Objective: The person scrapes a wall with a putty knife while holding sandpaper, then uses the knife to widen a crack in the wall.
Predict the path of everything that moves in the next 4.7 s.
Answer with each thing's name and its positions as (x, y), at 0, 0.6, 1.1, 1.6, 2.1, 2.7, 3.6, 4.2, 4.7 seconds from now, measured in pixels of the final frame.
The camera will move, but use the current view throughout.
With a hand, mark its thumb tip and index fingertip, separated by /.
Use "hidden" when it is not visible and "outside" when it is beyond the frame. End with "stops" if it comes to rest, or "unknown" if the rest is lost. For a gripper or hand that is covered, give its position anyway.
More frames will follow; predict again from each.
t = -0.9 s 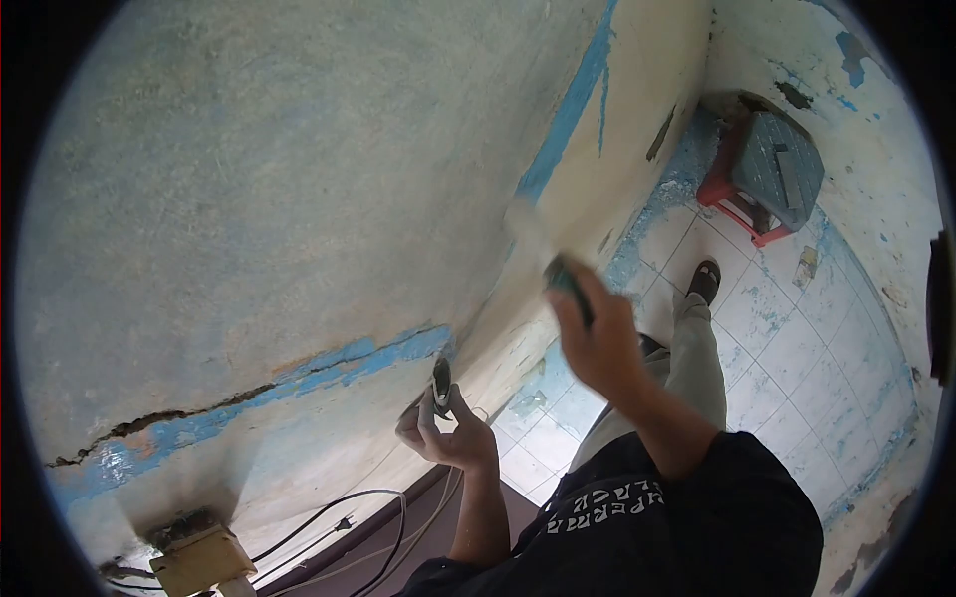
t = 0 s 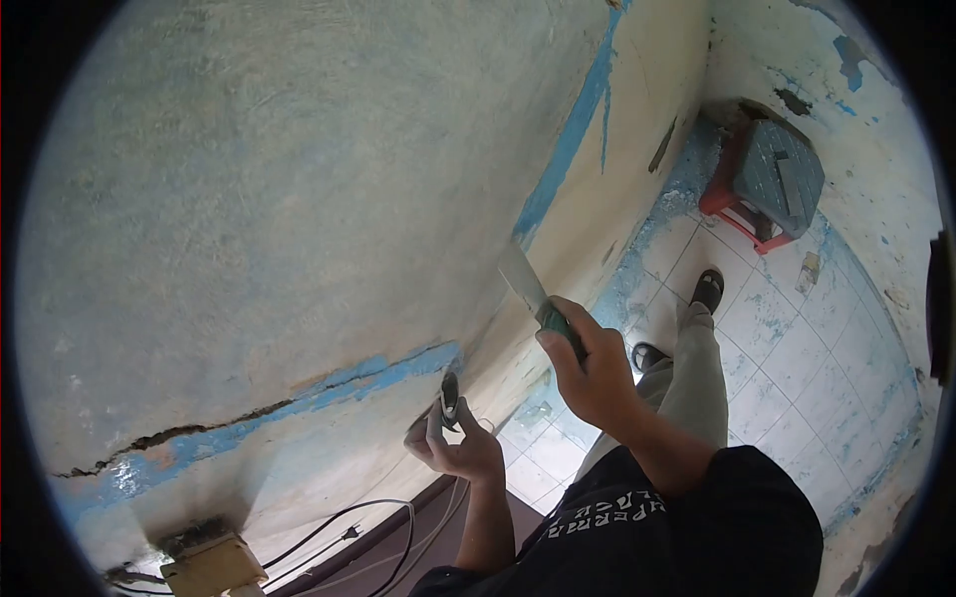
putty knife with green handle: (542, 306) (552, 296) (567, 227) (553, 290) (552, 291) (570, 254) (565, 304) (723, 263) (715, 156)
folded dark sandpaper: (441, 409) (439, 411) (438, 408) (439, 408) (437, 410) (436, 408) (439, 406) (458, 397) (479, 361)
left hand: (455, 398)/(438, 398) (455, 402)/(439, 401) (455, 402)/(437, 402) (455, 400)/(439, 401) (453, 402)/(435, 400) (453, 400)/(436, 399) (453, 403)/(433, 402) (470, 392)/(449, 395) (490, 349)/(477, 358)
right hand: (541, 335)/(549, 297) (547, 321)/(556, 283) (560, 279)/(563, 252) (552, 317)/(556, 288) (551, 317)/(554, 294) (562, 287)/(567, 260) (568, 328)/(569, 306) (745, 289)/(728, 251) (740, 159)/(750, 167)

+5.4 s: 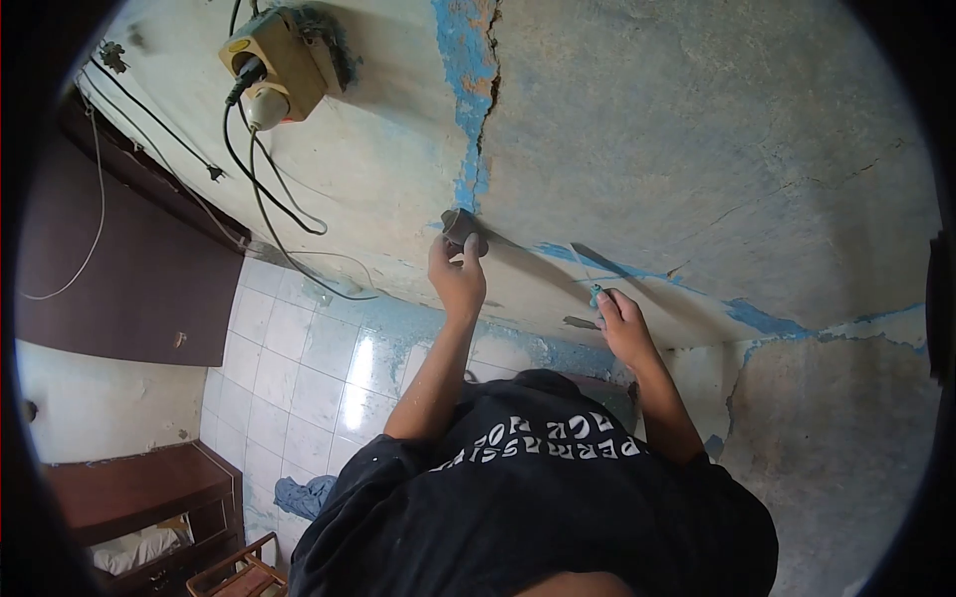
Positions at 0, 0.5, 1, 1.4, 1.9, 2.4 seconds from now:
putty knife with green handle: (596, 290) (593, 289) (601, 290) (574, 283) (589, 287) (551, 281)
right hand: (600, 294)/(595, 310) (595, 295)/(592, 310) (602, 292)/(601, 308) (579, 287)/(582, 302) (589, 294)/(589, 310) (555, 287)/(559, 299)

